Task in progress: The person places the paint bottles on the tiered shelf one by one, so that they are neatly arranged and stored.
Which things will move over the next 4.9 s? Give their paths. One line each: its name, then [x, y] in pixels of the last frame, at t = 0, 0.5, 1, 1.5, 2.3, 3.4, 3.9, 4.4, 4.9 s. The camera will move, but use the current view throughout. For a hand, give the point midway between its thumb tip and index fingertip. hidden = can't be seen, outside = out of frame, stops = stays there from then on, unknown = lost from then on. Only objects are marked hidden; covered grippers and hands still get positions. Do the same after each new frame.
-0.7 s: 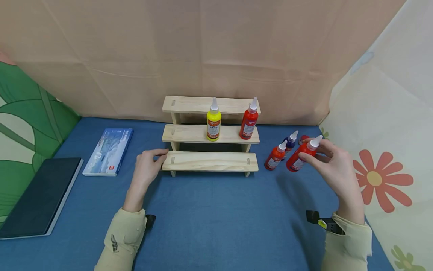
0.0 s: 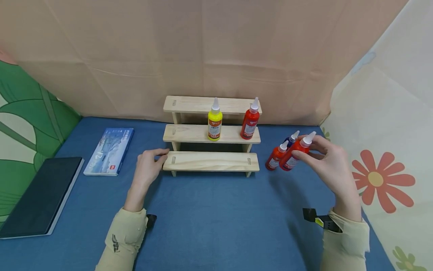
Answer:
red paint bottle: [295, 154] [280, 150] [266, 144] [254, 143] [232, 141] [207, 135] [197, 129] [192, 126] [187, 123]
right hand: [294, 144] [277, 140] [263, 136] [251, 135] [229, 133] [200, 128] [192, 120] [184, 116] [179, 113]

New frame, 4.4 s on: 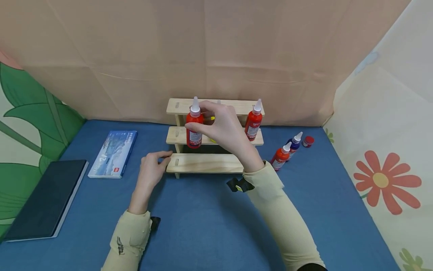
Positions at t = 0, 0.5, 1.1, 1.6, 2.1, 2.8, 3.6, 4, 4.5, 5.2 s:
red paint bottle: [195, 128] [190, 126] [187, 125] [184, 124] stops
right hand: [187, 118] [182, 116] [177, 116] [175, 116] [173, 115] [172, 114] [174, 110] [180, 112] [202, 121] [249, 127]

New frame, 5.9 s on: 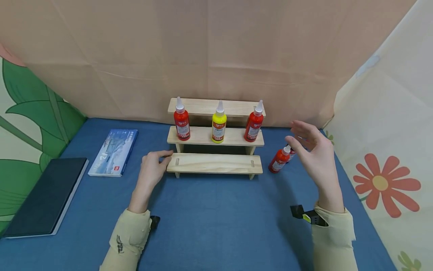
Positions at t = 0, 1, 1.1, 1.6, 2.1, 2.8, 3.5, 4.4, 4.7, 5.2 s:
dark blue paint bottle: [294, 146] [294, 146] [294, 146] [294, 146] [294, 145] [294, 146] [296, 144] [304, 142] [304, 140] [305, 138]
right hand: [287, 129] [305, 133] [304, 134] [298, 139] [291, 144] [289, 144] [292, 142] [303, 134] [304, 131] [305, 130]

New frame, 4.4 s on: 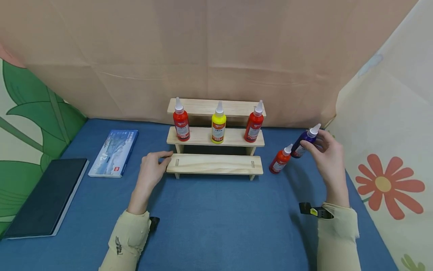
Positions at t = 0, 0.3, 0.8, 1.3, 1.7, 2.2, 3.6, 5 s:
dark blue paint bottle: [304, 143] [305, 141] [305, 139] [305, 138] [306, 137] [309, 136] [290, 142] [262, 150]
right hand: [304, 134] [305, 132] [306, 130] [305, 129] [306, 128] [311, 126] [289, 134] [260, 142]

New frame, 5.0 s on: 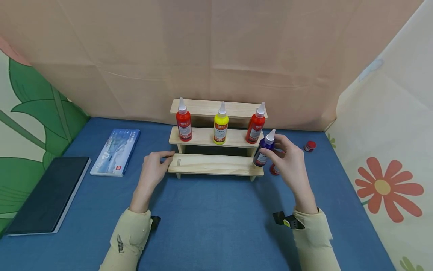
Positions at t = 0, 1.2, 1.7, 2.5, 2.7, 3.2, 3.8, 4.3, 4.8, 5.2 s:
dark blue paint bottle: [264, 151] [253, 156] stops
right hand: [262, 143] [249, 150] [250, 150] [255, 147] [260, 144] [278, 137] [291, 135] [291, 138] [287, 143] [282, 149]

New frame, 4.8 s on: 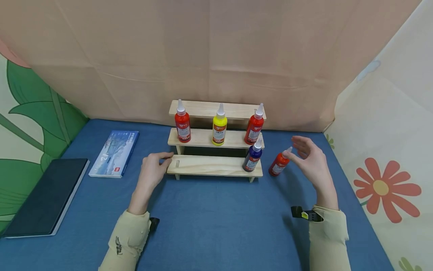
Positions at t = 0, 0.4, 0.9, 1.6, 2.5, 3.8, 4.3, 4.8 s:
right hand: [286, 144] [280, 150] [277, 155] [276, 157] [278, 154] [280, 153] [277, 154] [273, 155]

